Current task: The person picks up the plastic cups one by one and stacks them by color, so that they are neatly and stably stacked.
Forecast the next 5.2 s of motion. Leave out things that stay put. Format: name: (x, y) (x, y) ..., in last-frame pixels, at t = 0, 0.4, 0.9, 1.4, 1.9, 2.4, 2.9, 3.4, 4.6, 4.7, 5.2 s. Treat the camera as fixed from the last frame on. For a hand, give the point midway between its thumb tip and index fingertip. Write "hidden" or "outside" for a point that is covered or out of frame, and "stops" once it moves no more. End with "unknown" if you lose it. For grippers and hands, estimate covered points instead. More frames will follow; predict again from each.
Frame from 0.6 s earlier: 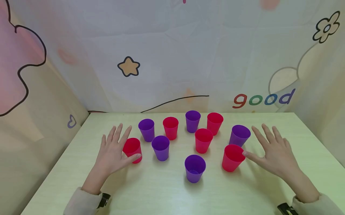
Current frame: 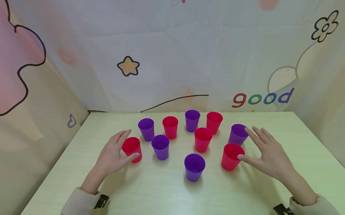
red plastic cup: (133, 149) (133, 149) (133, 149) (131, 150) (133, 145) (140, 139) (149, 136) (163, 136) (201, 141) (204, 142) (215, 144)
left hand: (139, 139) (138, 141) (136, 143) (136, 143) (137, 140) (144, 136) (152, 131) (165, 131) (201, 136) (204, 137) (214, 139)
right hand: (240, 140) (235, 149) stops

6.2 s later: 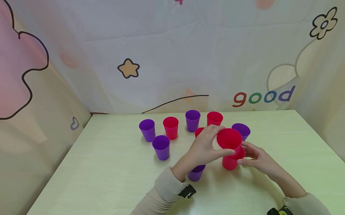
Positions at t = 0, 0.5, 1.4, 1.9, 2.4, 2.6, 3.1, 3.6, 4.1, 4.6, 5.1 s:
red plastic cup: (230, 143) (231, 144) (233, 146) (234, 147) (235, 149) stops
left hand: (228, 137) (229, 138) (230, 139) (232, 142) (232, 145) (232, 145) (232, 147) (230, 144) (224, 141) (216, 138) (209, 135)

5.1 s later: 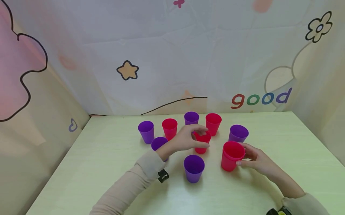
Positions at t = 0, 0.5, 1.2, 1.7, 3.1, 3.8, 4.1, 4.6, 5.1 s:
red plastic cup: (202, 141) (202, 141) (202, 141) (203, 140) (205, 140) (207, 140) (209, 140) (211, 139) (214, 141)
left hand: (208, 136) (203, 132) (201, 132) (201, 134) (203, 133) (206, 133) (207, 131) (208, 131) (211, 131)

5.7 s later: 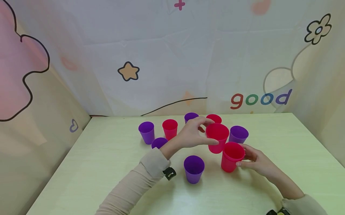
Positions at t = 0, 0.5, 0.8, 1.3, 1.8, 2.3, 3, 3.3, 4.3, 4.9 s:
red plastic cup: (217, 138) (220, 136) (223, 136) (229, 136) (234, 138) (235, 143) (234, 149) stops
left hand: (215, 131) (218, 129) (221, 129) (225, 129) (231, 131) (232, 136) (231, 144) (231, 145) (208, 142) (192, 140)

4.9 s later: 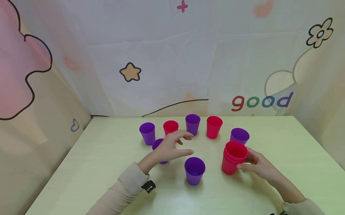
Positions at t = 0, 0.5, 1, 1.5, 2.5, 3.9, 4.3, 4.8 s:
red plastic cup: (171, 127) (171, 127) (171, 127) (171, 127) (172, 131) (178, 127) (186, 126) (194, 126)
left hand: (193, 142) (178, 133) (172, 124) (172, 124) (173, 126) (179, 121) (185, 122) (192, 122)

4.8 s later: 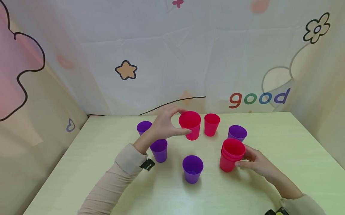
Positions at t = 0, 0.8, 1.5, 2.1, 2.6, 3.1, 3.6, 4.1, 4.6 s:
red plastic cup: (190, 125) (204, 122) (216, 126) (228, 129) (232, 134) (233, 138) (233, 141) (233, 145) (234, 146)
left hand: (189, 120) (202, 117) (213, 120) (224, 123) (228, 127) (229, 132) (229, 136) (230, 141) (230, 142)

